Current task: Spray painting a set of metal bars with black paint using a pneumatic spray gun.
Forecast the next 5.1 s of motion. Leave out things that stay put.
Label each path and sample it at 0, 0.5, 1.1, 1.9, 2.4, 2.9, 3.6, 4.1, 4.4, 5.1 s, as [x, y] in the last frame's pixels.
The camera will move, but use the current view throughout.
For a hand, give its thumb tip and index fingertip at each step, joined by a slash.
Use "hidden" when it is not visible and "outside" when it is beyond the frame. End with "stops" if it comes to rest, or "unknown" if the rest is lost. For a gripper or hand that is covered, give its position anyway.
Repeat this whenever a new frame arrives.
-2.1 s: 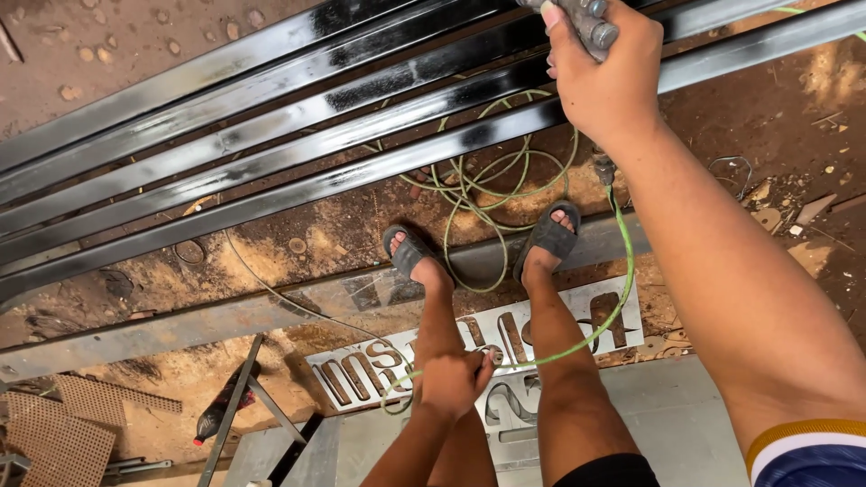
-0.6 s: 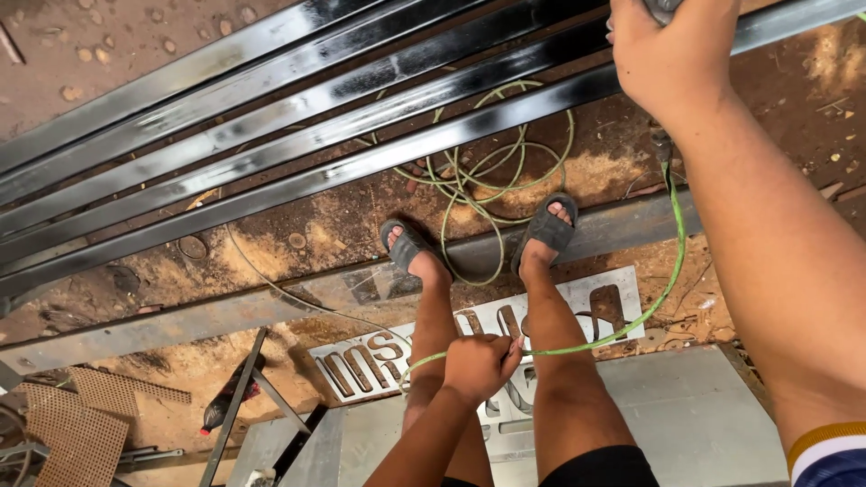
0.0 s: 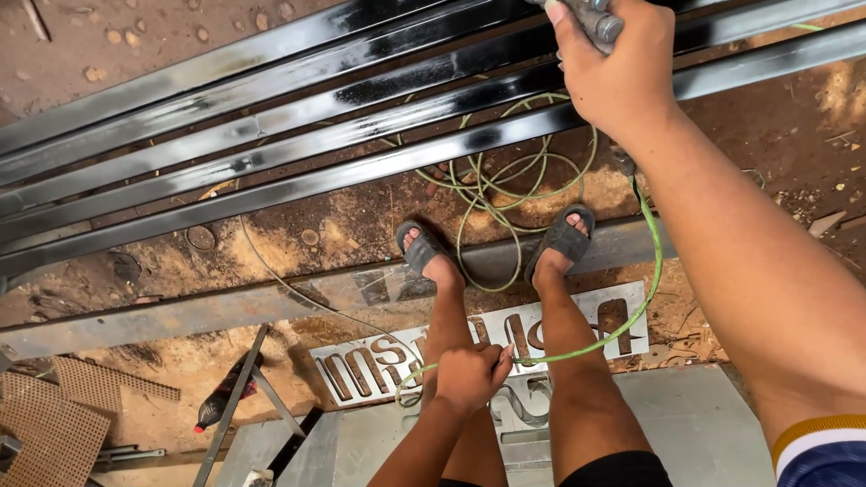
gray pneumatic spray gun with paint cup: [590, 16] [469, 46] [478, 78] [730, 66] [761, 154] [597, 179] [412, 193] [405, 236] [543, 243] hidden
green air hose: [602, 342] [564, 349] [560, 359] [620, 371] [633, 408] [599, 410] [529, 396] [526, 383] [575, 387] hidden
left hand: [511, 351]/[493, 367] [484, 356]/[469, 372] [481, 360]/[464, 381] [520, 364]/[499, 379] [518, 369]/[498, 381] [508, 378]/[487, 389] [461, 382]/[444, 407] [466, 385]/[447, 409] [482, 389]/[462, 400] unknown
right hand: [554, 10]/[576, 27] [451, 58]/[474, 80] [462, 97]/[477, 110] [702, 73]/[695, 92] [731, 165]/[721, 185] [580, 205]/[593, 214] [406, 228]/[413, 221] [402, 287]/[399, 244] [527, 300]/[523, 247] unknown

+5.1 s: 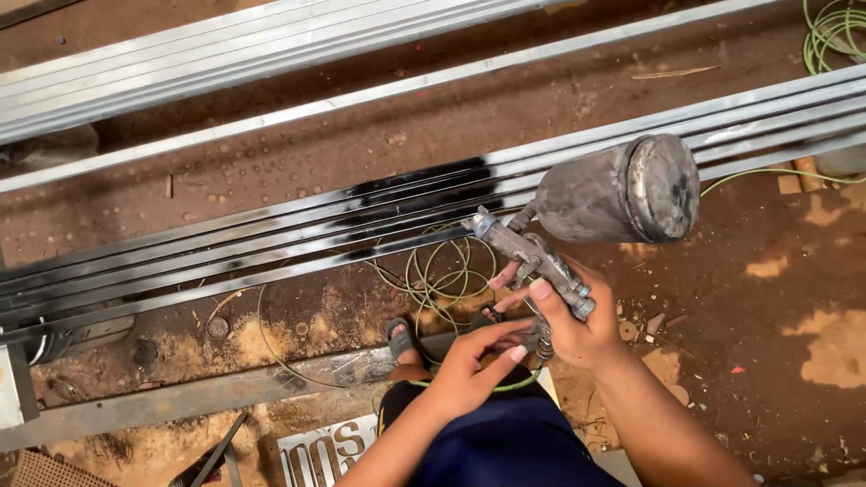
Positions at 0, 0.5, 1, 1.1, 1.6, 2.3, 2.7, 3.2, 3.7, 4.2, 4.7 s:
gray pneumatic spray gun with paint cup: [541, 246] [486, 335] [438, 392] [446, 385] [465, 371] [464, 350] [448, 365] [438, 364] [434, 338] [410, 341] [375, 364]
green air hose: [514, 387] outside outside outside outside outside outside outside outside outside outside
left hand: [523, 350]/[532, 322] [482, 418]/[490, 399] [453, 482]/[463, 453] [453, 470]/[456, 445] [449, 455]/[462, 428] [420, 452]/[440, 430] [415, 453]/[430, 429] [410, 460]/[426, 432] [406, 446]/[420, 419] [395, 450]/[408, 425] outside/[397, 449]
right hand: [533, 284]/[506, 271] [459, 398]/[443, 394] [411, 456]/[405, 456] [415, 458]/[408, 461] [426, 452]/[404, 398] [433, 470]/[392, 357] [406, 482]/[365, 397] [396, 469]/[360, 392] [398, 428]/[364, 356] [368, 430]/[343, 355] [344, 434]/[326, 379]

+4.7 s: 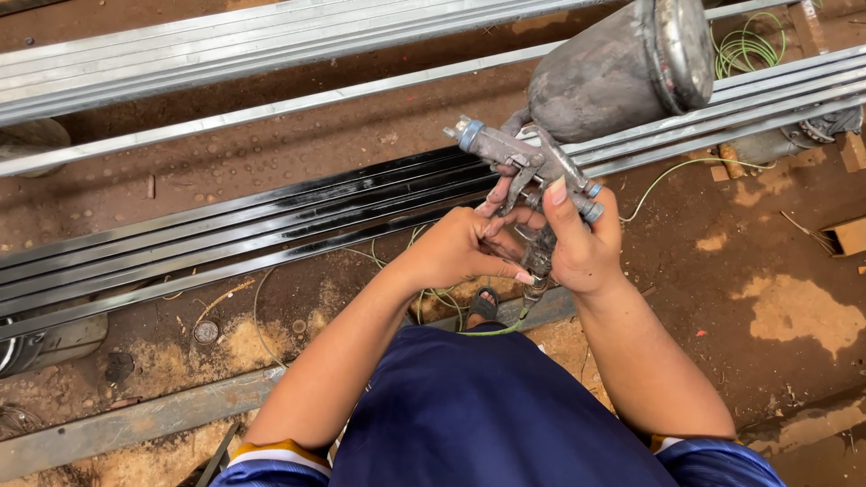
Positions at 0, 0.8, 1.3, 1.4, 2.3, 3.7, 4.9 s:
gray pneumatic spray gun with paint cup: [548, 156] [544, 203] [547, 206] [547, 206] [562, 210] [595, 218] [646, 184]
green air hose: [498, 331] [503, 352] [499, 350] [499, 351] [508, 341] [522, 336] [596, 337]
left hand: [539, 282]/[539, 259] [530, 302]/[534, 290] [521, 301]/[525, 291] [520, 298]/[525, 292] [525, 300]/[533, 295] [543, 308]/[551, 302] [501, 344]/[502, 348]
right hand: [549, 184]/[507, 175] [532, 212]/[510, 227] [538, 224]/[514, 221] [537, 223]/[515, 219] [554, 224]/[531, 218] [585, 227]/[562, 223] [637, 194]/[634, 197]

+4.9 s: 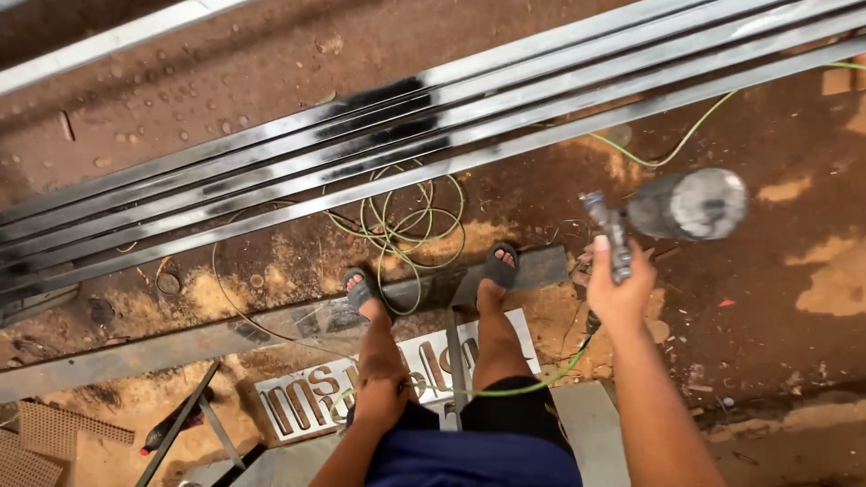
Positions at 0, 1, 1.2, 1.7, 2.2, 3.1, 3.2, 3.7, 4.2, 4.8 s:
gray pneumatic spray gun with paint cup: [620, 227] [479, 222] [461, 224] [458, 223] [514, 214] [582, 203] [574, 202] [522, 205] [488, 211] [462, 220]
green air hose: [528, 388] [475, 384] [468, 385] [462, 382] [477, 377] [498, 364] [499, 368] [490, 375] [479, 380] [475, 383]
left hand: [404, 389]/[409, 389] [398, 395]/[392, 391] [398, 393]/[391, 394] [395, 390]/[390, 395] [403, 387]/[398, 390] [412, 386]/[408, 382] [413, 387]/[409, 384] [412, 388]/[407, 388] stops
right hand: [599, 245]/[597, 243] [469, 233]/[473, 242] [453, 236]/[460, 241] [450, 239]/[455, 246] [502, 225]/[504, 234] [568, 209]/[566, 217] [562, 209]/[558, 219] [511, 215]/[512, 225] [477, 225]/[483, 228] [455, 235]/[460, 234]

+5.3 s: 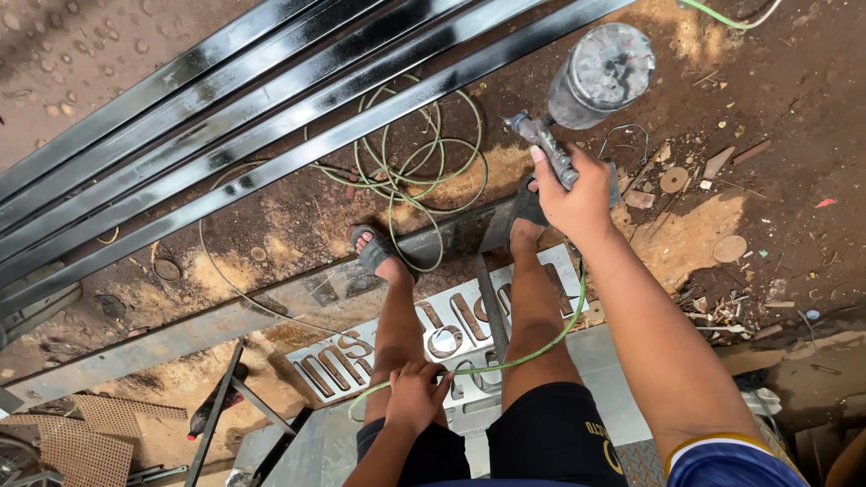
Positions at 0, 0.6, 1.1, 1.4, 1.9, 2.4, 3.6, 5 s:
gray pneumatic spray gun with paint cup: [552, 135] [627, 99] [692, 69] [662, 74] [602, 92] [525, 117] [563, 110] [574, 112]
green air hose: [541, 350] [557, 338] [576, 328] [570, 335] [557, 341] [539, 350] [550, 345] [559, 349]
left hand: [452, 375]/[445, 373] [461, 369]/[455, 364] [485, 363]/[479, 358] [480, 365]/[474, 354] [474, 363]/[471, 358] [465, 366]/[463, 362] [467, 365]/[465, 360] [475, 360]/[473, 360]
right hand: [534, 154]/[539, 162] [603, 114]/[601, 123] [669, 80]/[665, 94] [642, 83]/[639, 98] [584, 105]/[586, 125] [512, 139]/[518, 143] [548, 126]/[559, 142] [559, 126]/[568, 144]

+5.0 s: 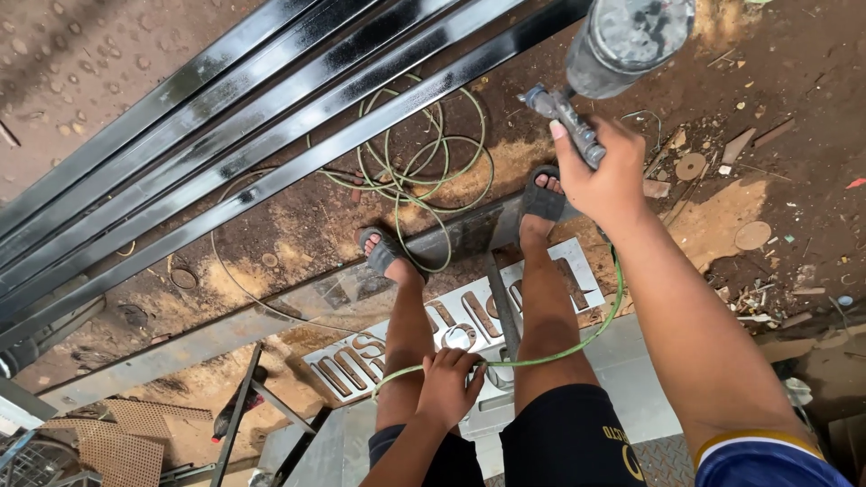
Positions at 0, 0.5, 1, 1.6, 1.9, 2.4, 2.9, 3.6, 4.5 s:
gray pneumatic spray gun with paint cup: [571, 114] [507, 141] [551, 122] [678, 52] [670, 56] [569, 97] [521, 123] [573, 98] [675, 73]
green air hose: [568, 353] [561, 357] [567, 354] [590, 330] [589, 328] [573, 339] [564, 346] [568, 339] [592, 329]
left hand: [483, 367]/[481, 366] [479, 370]/[478, 369] [480, 369]/[479, 367] [494, 353]/[492, 348] [493, 346]/[492, 344] [480, 350]/[480, 348] [478, 352]/[477, 351] [480, 351]/[481, 344] [493, 338]/[493, 335]
right hand: [556, 129]/[567, 147] [499, 161]/[510, 164] [537, 139]/[548, 152] [656, 63]/[659, 90] [648, 67]/[654, 98] [554, 112]/[566, 129] [509, 143]/[526, 150] [558, 115]/[567, 129] [655, 87]/[660, 113]

